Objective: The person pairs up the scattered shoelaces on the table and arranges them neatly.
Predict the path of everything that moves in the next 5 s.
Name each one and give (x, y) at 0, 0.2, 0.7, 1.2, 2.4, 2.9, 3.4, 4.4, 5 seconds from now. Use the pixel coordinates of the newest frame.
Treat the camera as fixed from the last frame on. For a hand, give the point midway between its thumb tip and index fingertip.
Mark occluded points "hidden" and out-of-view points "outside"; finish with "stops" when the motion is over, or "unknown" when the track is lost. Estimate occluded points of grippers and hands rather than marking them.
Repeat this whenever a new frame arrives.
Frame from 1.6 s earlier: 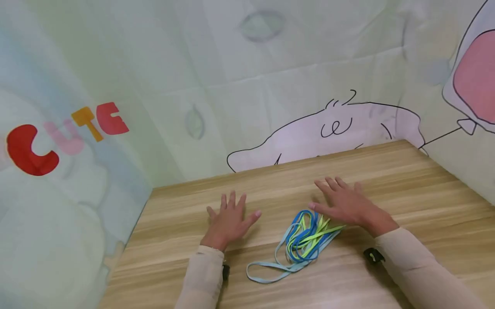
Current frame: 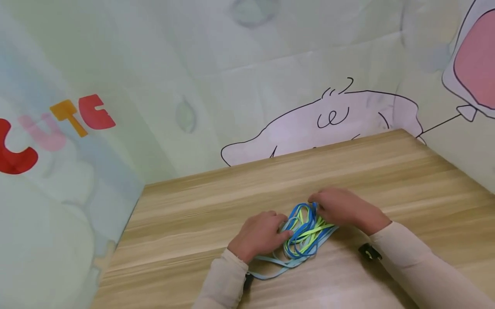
blue shoelace: (300, 221) (301, 221) (298, 221) (293, 219) (298, 211) (316, 208) (317, 201) (309, 189) (299, 174)
left hand: (280, 225) (279, 227) (278, 228) (276, 230) (270, 233) (265, 230) (301, 221) (284, 208) (259, 195)
right hand: (305, 207) (307, 211) (306, 209) (300, 199) (321, 156) (339, 144) (344, 146) (364, 133) (362, 135)

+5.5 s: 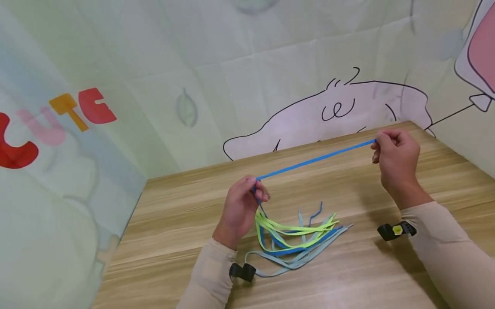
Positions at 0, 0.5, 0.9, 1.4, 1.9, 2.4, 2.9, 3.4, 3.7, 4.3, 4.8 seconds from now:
blue shoelace: (298, 166) (295, 166) (295, 165) (291, 164) (285, 163) (284, 165) (287, 163) (287, 163) (288, 165) (291, 171) (293, 169)
left hand: (248, 183) (239, 181) (231, 179) (219, 175) (208, 175) (203, 177) (200, 177) (200, 177) (202, 177) stops
right hand: (366, 134) (366, 139) (369, 141) (371, 142) (364, 143) (365, 142) (367, 143) (371, 142) stops

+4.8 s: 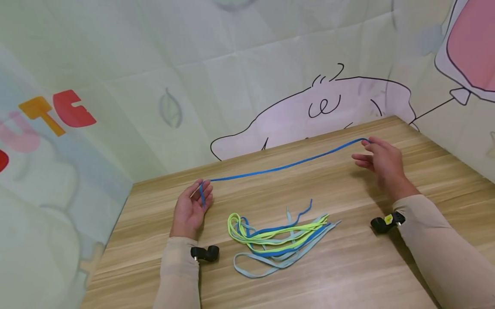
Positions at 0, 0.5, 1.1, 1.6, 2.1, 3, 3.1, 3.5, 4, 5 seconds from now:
blue shoelace: (252, 237) (252, 237) (252, 237) (252, 237) (252, 237) (252, 237) (252, 237) (252, 237) (252, 237) (266, 234)
left hand: (193, 180) (193, 181) (192, 181) (192, 181) (194, 182) (224, 183) (227, 185) (242, 193) (253, 200) (266, 214)
right hand: (358, 140) (358, 141) (359, 143) (360, 143) (355, 144) (312, 162) (306, 167) (287, 197) (287, 218) (295, 216)

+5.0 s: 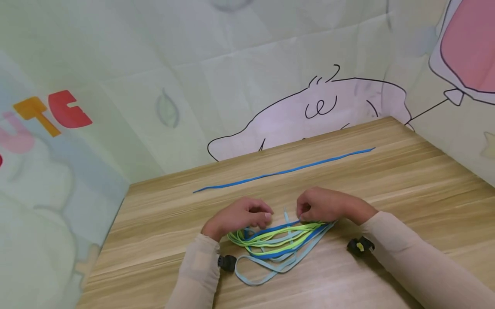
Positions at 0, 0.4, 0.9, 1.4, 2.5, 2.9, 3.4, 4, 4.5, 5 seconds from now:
blue shoelace: (259, 233) (266, 230) (268, 225) (266, 202) (261, 180) (263, 180) (266, 175) (264, 168) (266, 166) (269, 166)
left hand: (262, 214) (267, 218) (268, 214) (263, 211) (233, 190) (231, 194) (223, 193) (202, 179) (196, 177) (192, 176)
right hand: (291, 217) (289, 206) (287, 182) (298, 165) (314, 155) (318, 154) (326, 152) (332, 150) (338, 150) (340, 148)

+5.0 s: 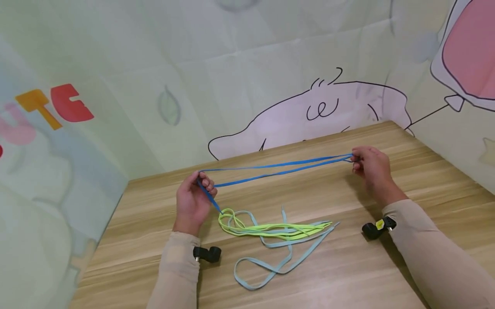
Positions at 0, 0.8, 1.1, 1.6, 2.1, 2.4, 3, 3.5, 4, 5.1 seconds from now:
blue shoelace: (269, 166) (275, 163) (278, 163) (281, 164) (282, 167) (282, 173) (283, 175) stops
left hand: (193, 173) (190, 174) (191, 177) (191, 180) (189, 182) (187, 183) (189, 184) (190, 184) (187, 185) (183, 189)
right hand: (341, 150) (350, 142) (354, 141) (362, 141) (363, 144) (362, 146) (362, 146) (361, 147) (361, 148) (354, 151)

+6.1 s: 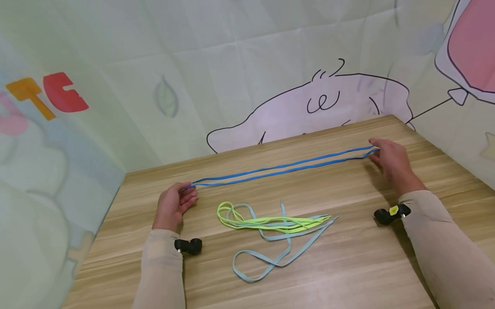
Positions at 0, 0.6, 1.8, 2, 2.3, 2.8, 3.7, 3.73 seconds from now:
neon green shoelace: (263, 222) (263, 222) (263, 222) (263, 222) (263, 222) (263, 222) (269, 212) (269, 211)
left hand: (182, 182) (178, 181) (207, 175) (215, 177) (227, 182) (241, 195) (250, 196) (251, 197)
right hand: (355, 140) (360, 138) (288, 174) (281, 185) (278, 207) (285, 225) (277, 200) (277, 198)

